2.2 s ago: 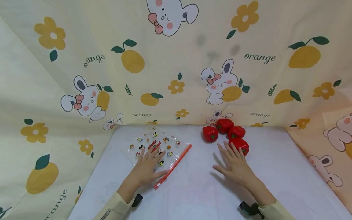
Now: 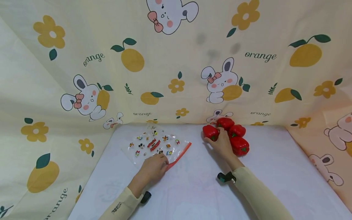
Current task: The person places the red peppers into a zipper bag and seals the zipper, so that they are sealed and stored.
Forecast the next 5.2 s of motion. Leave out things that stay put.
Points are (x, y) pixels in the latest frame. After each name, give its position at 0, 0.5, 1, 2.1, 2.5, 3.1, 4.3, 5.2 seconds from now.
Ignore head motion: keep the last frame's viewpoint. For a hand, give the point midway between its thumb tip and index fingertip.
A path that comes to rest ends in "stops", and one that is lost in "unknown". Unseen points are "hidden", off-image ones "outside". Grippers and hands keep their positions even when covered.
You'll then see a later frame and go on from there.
red bell pepper: (211, 133) (208, 136) (203, 142) (190, 154) (188, 154) (184, 158) (175, 155) (170, 152)
left hand: (171, 166) (172, 167) (174, 164) (177, 157) stops
right hand: (215, 134) (213, 138) (209, 143) (197, 155) (196, 156) (191, 159) (179, 157) (196, 153)

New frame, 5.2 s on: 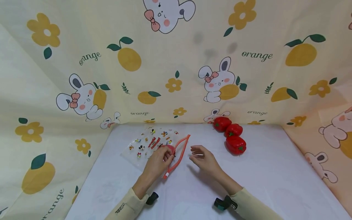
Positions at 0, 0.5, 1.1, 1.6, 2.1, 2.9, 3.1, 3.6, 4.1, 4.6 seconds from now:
red bell pepper: (236, 145) (236, 145) (236, 145) (236, 145) (236, 145) (228, 146) (223, 146) (210, 150) (198, 155) (191, 158)
right hand: (193, 153) (209, 150) (229, 145) (240, 142) (242, 144) (235, 146) (230, 147) (217, 150) (206, 155) (198, 158)

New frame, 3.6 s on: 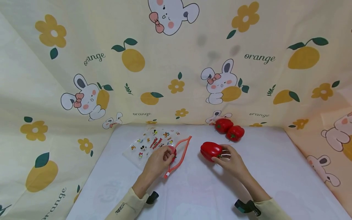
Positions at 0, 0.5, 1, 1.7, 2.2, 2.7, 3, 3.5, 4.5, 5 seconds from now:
red bell pepper: (170, 152) (170, 152) (170, 152) (170, 152) (170, 152) (164, 149) (163, 148) (160, 148) (157, 146) (155, 145)
red bell pepper: (211, 151) (200, 156) (193, 159) (186, 160) (185, 160) (183, 159) (182, 159) (179, 158) (175, 156) (172, 155)
right hand: (219, 152) (208, 157) (200, 159) (194, 159) (194, 160) (193, 159) (190, 158) (187, 159) (180, 157) (178, 156)

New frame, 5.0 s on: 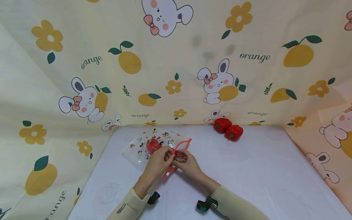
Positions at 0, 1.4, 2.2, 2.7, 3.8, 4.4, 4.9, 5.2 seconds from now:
red bell pepper: (171, 155) (164, 152) stops
right hand: (177, 157) (189, 155) (214, 146) (227, 138) (237, 130) (237, 130) (241, 134) (242, 136)

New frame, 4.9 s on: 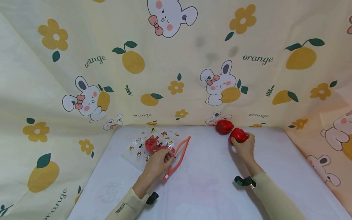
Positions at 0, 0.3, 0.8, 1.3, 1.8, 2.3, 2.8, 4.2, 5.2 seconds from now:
red bell pepper: (238, 136) (237, 138) (230, 139) (222, 142) (212, 145) (203, 148) (198, 150) (185, 150) (179, 147)
right hand: (243, 136) (243, 137) (235, 139) (229, 141) (219, 146) (211, 148) (206, 151) (194, 151) (189, 149)

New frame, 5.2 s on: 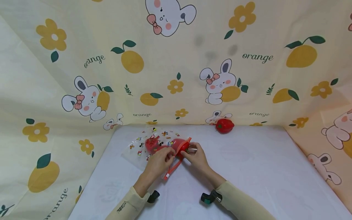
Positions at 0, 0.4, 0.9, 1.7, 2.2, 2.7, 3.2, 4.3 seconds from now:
right hand: (189, 148) (187, 147) (187, 148) (203, 142) (219, 132) (225, 127) (226, 125) (229, 130)

